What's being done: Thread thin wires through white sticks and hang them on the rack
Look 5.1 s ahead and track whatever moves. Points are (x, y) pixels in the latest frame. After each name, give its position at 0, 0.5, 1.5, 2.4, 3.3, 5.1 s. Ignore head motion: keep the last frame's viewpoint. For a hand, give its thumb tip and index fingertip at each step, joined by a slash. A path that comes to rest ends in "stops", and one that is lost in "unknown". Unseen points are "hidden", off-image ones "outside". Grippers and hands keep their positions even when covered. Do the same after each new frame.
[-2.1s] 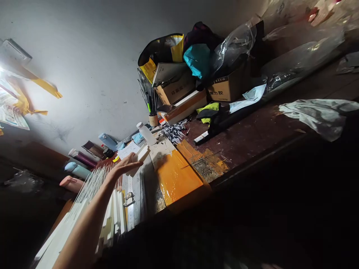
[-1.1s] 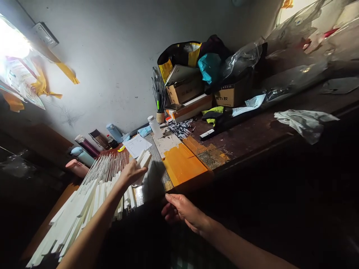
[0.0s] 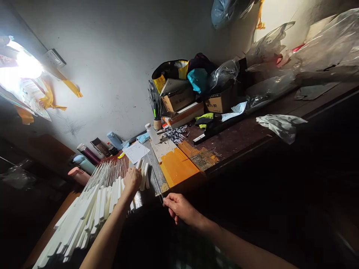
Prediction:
white stick: hidden (144, 189) (174, 267) (178, 265) (184, 267) (95, 234)
thin wire: (159, 191) (175, 180) (220, 149) (196, 146) (189, 194) (97, 181)
left hand: (141, 170)/(137, 171) (144, 193)/(147, 189) (175, 268)/(176, 255) outside/(181, 261) outside/(187, 265) (99, 200)/(96, 202)
right hand: (162, 198)/(165, 207) (181, 211)/(178, 212) (175, 253)/(173, 260) (178, 252)/(176, 251) (184, 234)/(184, 239) (171, 229)/(174, 240)

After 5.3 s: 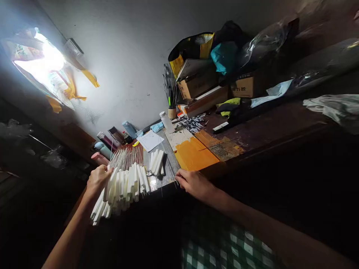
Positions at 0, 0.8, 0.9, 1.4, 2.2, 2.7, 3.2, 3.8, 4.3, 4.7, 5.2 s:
white stick: (107, 187) (109, 179) stops
white stick: hidden hidden hidden hidden hidden hidden (170, 167) (188, 225) (190, 227) (194, 228) (197, 232)
thin wire: hidden (172, 169) (172, 168) (175, 167) (174, 158) (145, 137) (256, 42) (256, 108) (246, 110) (214, 128) (206, 148)
left hand: (114, 168)/(110, 175) (155, 162)/(151, 163) (155, 162)/(151, 165) (162, 161)/(156, 161) (162, 162)/(157, 162) (166, 161)/(161, 159) (172, 169)/(167, 162) (189, 227)/(188, 217) (190, 229)/(189, 218) (195, 234)/(194, 226) (197, 237)/(197, 229)
right hand: (176, 178)/(178, 182) (175, 182)/(180, 191) (177, 181)/(180, 193) (178, 176)/(182, 188) (182, 172)/(181, 179) (187, 179)/(185, 184) (215, 182)/(213, 184) (197, 220)/(194, 222) (196, 219)/(194, 223) (200, 212)/(197, 211) (204, 204)/(204, 208)

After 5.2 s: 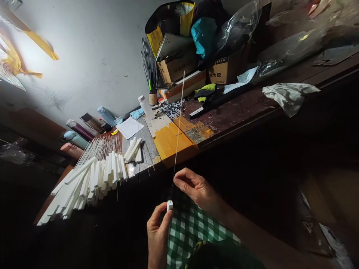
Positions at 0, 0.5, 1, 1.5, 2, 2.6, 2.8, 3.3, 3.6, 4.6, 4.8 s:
white stick: (170, 205) (171, 204) (171, 201) (156, 206) (121, 173) hidden hidden hidden hidden hidden hidden
thin wire: (179, 131) (173, 158) (170, 160) (135, 181) (117, 140) hidden hidden hidden hidden hidden hidden
white stick: hidden hidden hidden hidden hidden hidden hidden hidden (135, 148) (159, 196) (159, 196)
thin wire: hidden hidden hidden hidden hidden hidden (150, 152) (150, 150) (169, 131) (236, 87) (239, 91)
left hand: (169, 210)/(170, 203) (171, 208)/(172, 201) (171, 205)/(172, 200) (144, 191)/(146, 190) (123, 150)/(117, 148) (134, 143)/(129, 144) (140, 144)/(134, 147) (140, 144)/(138, 145) (133, 145)/(139, 147) (159, 197)/(158, 188) (159, 197)/(160, 189)
right hand: (174, 182)/(175, 185) (171, 191)/(174, 197) (170, 192)/(172, 198) (177, 227)/(177, 234) (168, 190)/(167, 197) (149, 166)/(150, 159) (153, 165)/(151, 160) (158, 163)/(156, 163) (174, 160)/(173, 162) (164, 188)/(162, 189) (164, 188)/(162, 189)

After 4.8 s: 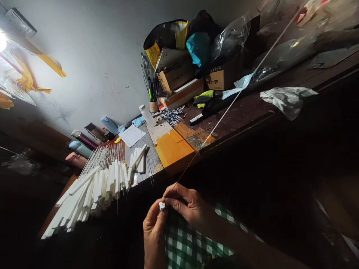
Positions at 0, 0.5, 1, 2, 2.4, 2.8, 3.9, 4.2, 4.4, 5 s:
white stick: (162, 206) (166, 209) (171, 210) (159, 213) (159, 210) (144, 201) hidden hidden hidden hidden
thin wire: (233, 102) (202, 98) (178, 135) (136, 192) (129, 185) (123, 172) hidden hidden hidden hidden
white stick: hidden hidden hidden hidden hidden hidden (122, 153) (141, 192) (148, 211) (155, 208)
thin wire: hidden hidden hidden hidden hidden hidden hidden (160, 175) (163, 170) (187, 102)
left hand: (162, 208)/(162, 199) (167, 213)/(167, 204) (172, 213)/(173, 206) (146, 198)/(147, 195) (145, 194)/(145, 193) (132, 177)/(134, 180) (123, 149)/(126, 151) (141, 191)/(138, 185) (145, 199)/(144, 194) (155, 209)/(155, 201)
right hand: (166, 198)/(163, 199) (169, 204)/(168, 206) (171, 188)/(172, 189) (176, 230)/(175, 230) (178, 233)/(180, 236) (183, 250)/(184, 254) (157, 177)/(158, 180) (164, 184)/(166, 189) (166, 180)/(168, 185) (156, 197)/(155, 201)

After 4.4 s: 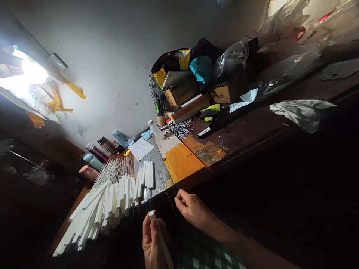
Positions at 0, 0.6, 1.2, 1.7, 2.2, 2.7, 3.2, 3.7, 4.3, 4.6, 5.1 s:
white stick: (159, 233) (166, 230) (168, 230) (175, 230) (177, 232) (179, 229) (177, 246) (164, 239) (159, 224) (146, 210) hidden
thin wire: (173, 187) (193, 121) (196, 117) (201, 129) (169, 195) (174, 190) (159, 206) (139, 197) (136, 186) (130, 178) hidden
thin wire: (169, 200) (169, 200) (169, 200) (169, 200) (169, 200) (169, 200) (169, 200) (169, 200) (169, 200) (169, 200) (166, 191)
left hand: (155, 218)/(153, 212) (166, 231)/(165, 222) (167, 233)/(167, 223) (175, 234)/(174, 226) (179, 235)/(176, 227) (181, 233)/(179, 226) (170, 229)/(168, 221) (148, 211)/(149, 210) (145, 198)/(147, 199) (138, 184)/(139, 188) (141, 170)/(138, 173)
right hand: (176, 198)/(179, 204) (167, 218)/(166, 222) (168, 222)/(167, 228) (173, 212)/(176, 223) (174, 220)/(179, 228) (179, 206)/(177, 208) (181, 232)/(180, 235) outside (175, 258)/(180, 265) outside (169, 197)/(172, 206)

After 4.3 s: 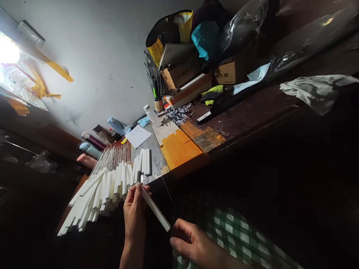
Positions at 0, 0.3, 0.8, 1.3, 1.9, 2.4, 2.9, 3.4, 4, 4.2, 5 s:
white stick: (154, 208) (142, 196) hidden hidden hidden hidden hidden hidden hidden hidden hidden
thin wire: (131, 174) (125, 166) hidden hidden hidden hidden hidden hidden hidden hidden hidden
white stick: hidden hidden hidden hidden (162, 168) (170, 215) (170, 217) (176, 216) (179, 215) (180, 216) (119, 173)
thin wire: (165, 185) (165, 185) (161, 178) (160, 168) (199, 111) (235, 100) (218, 105) (217, 114) (185, 157) (191, 158) (120, 151)
left hand: (141, 185)/(143, 186) (133, 171)/(135, 175) (138, 157)/(135, 161) (151, 161)/(148, 161) (166, 177)/(165, 179) (169, 218)/(168, 210) (169, 221)/(168, 211) (177, 222)/(175, 212) (179, 222)/(178, 212) (180, 222)/(178, 213) (125, 163)/(122, 162)
right hand: (169, 237)/(174, 243) (171, 250)/(176, 256) (165, 184)/(167, 191) (170, 185)/(168, 193) (191, 183)/(183, 180) (176, 201)/(170, 199) (172, 207)/(165, 206) (179, 196)/(178, 202) (177, 204)/(181, 211) (180, 196)/(182, 203) (146, 186)/(150, 193)

